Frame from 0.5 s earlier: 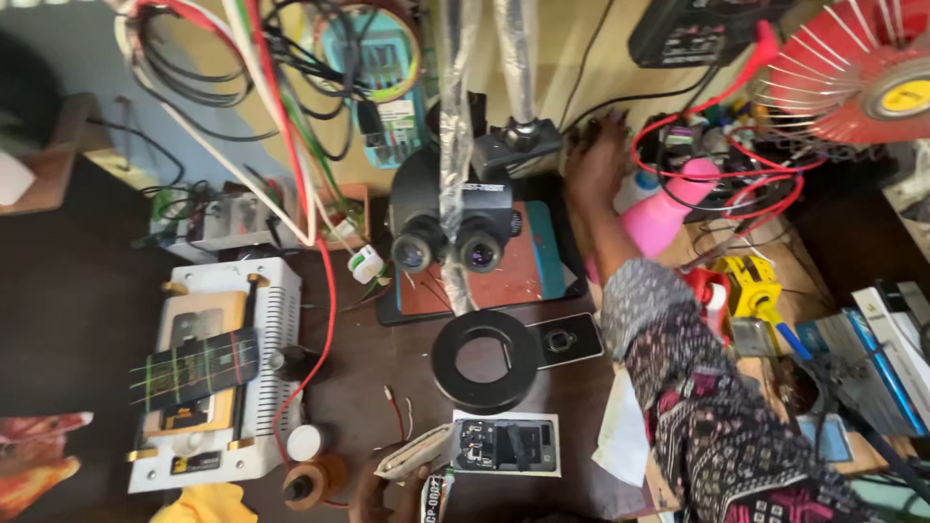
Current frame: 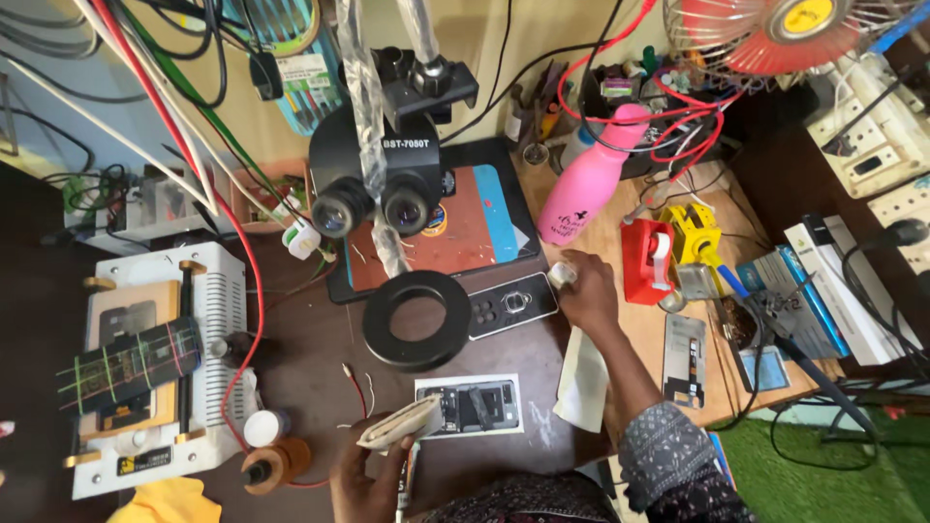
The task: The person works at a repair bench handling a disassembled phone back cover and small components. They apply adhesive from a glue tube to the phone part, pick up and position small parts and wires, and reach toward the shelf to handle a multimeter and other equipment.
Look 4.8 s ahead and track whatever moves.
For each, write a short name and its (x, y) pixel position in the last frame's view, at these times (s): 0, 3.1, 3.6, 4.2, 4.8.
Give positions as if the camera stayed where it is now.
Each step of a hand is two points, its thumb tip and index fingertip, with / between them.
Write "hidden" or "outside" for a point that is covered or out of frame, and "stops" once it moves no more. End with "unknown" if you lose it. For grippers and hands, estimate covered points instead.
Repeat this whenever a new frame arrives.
white CROWN packet: (401, 423) (450, 406) (427, 428) (441, 426) (366, 465)
translucent white plastic sheet: (581, 381) (581, 381) (581, 381) (600, 346) (606, 380)
left hand: (407, 438)/(392, 416) (435, 388)/(421, 370) (431, 440)/(416, 415) (443, 441)/(432, 417) (375, 483)/(356, 464)
right hand: (570, 285)/(568, 254) outside outside (582, 360)/(611, 315) (482, 403)/(460, 350)

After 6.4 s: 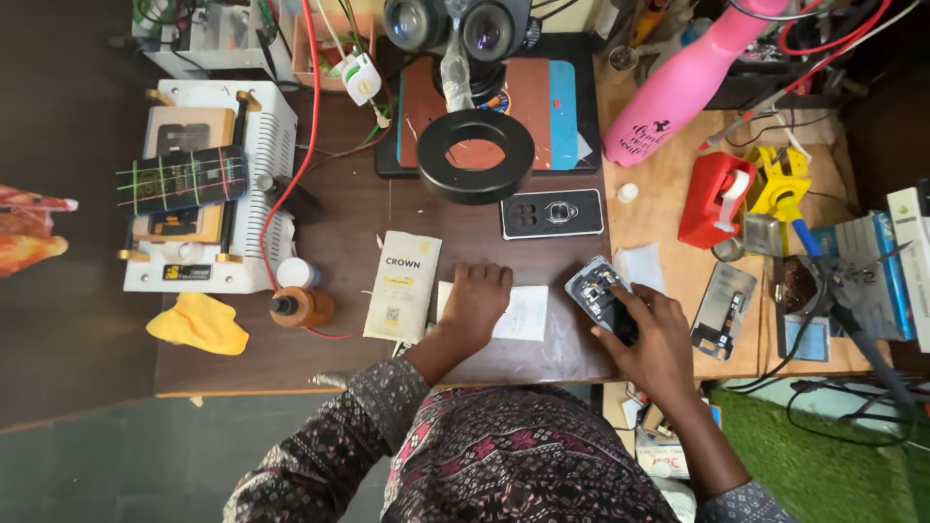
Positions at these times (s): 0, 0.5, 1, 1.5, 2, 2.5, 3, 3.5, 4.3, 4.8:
white sleeve with diamond logo: (501, 312) (479, 283) (455, 251) (456, 248) (455, 246) (456, 249) (464, 249) (479, 249) (481, 249) (496, 269)
disassembled phone frame: (607, 301) (600, 302) (542, 318) (531, 321) (529, 317) (524, 324) (526, 326) (525, 312) (522, 314) hidden
left hand: (487, 306)/(501, 276) (492, 275)/(502, 277) (434, 224)/(465, 220) (438, 223)/(473, 206) (431, 219)/(477, 201) (422, 222)/(476, 206) (442, 229)/(491, 210) (461, 230)/(516, 208) (471, 233)/(506, 208) (490, 257)/(532, 234)
right hand: (597, 332)/(618, 287) (591, 332)/(610, 287) (544, 357)/(551, 305) (533, 360)/(539, 311) (520, 346)/(535, 302) (514, 349)/(521, 298) (542, 338)/(580, 276) (555, 329)/(552, 303) (547, 318)/(551, 302) (541, 315)/(561, 281)

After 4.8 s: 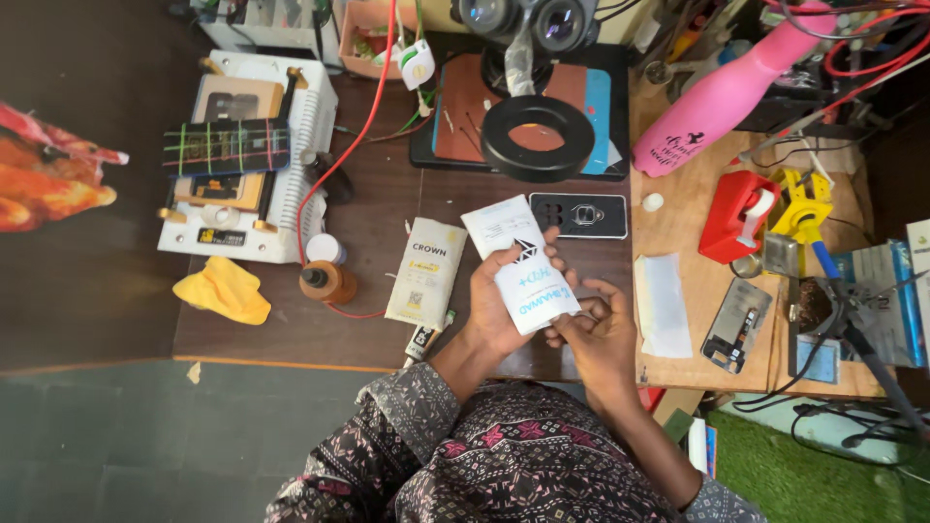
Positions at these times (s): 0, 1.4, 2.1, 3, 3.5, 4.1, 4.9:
white CROWN packet: (426, 273) (437, 255) (563, 310) (514, 296) (539, 302) stops
white sleeve with diamond logo: (520, 263) (536, 303) (508, 319) stops
short white tie wire: hidden hidden (420, 262) (485, 279) (543, 242) (510, 247) outside
bunch of red and white cables: (388, 51) (388, 51) (388, 51) (388, 51) (388, 51) outside outside
left hand: (515, 251)/(558, 232) (450, 273)/(413, 252) (562, 303)/(551, 291) (468, 286)/(472, 277) (437, 246)/(436, 241) outside outside
right hand: (558, 314)/(579, 283) (586, 342)/(586, 324) (584, 286)/(572, 279) (528, 295)/(518, 267) (570, 254)/(569, 241) (533, 275)/(530, 264) (519, 48)/(530, 35)

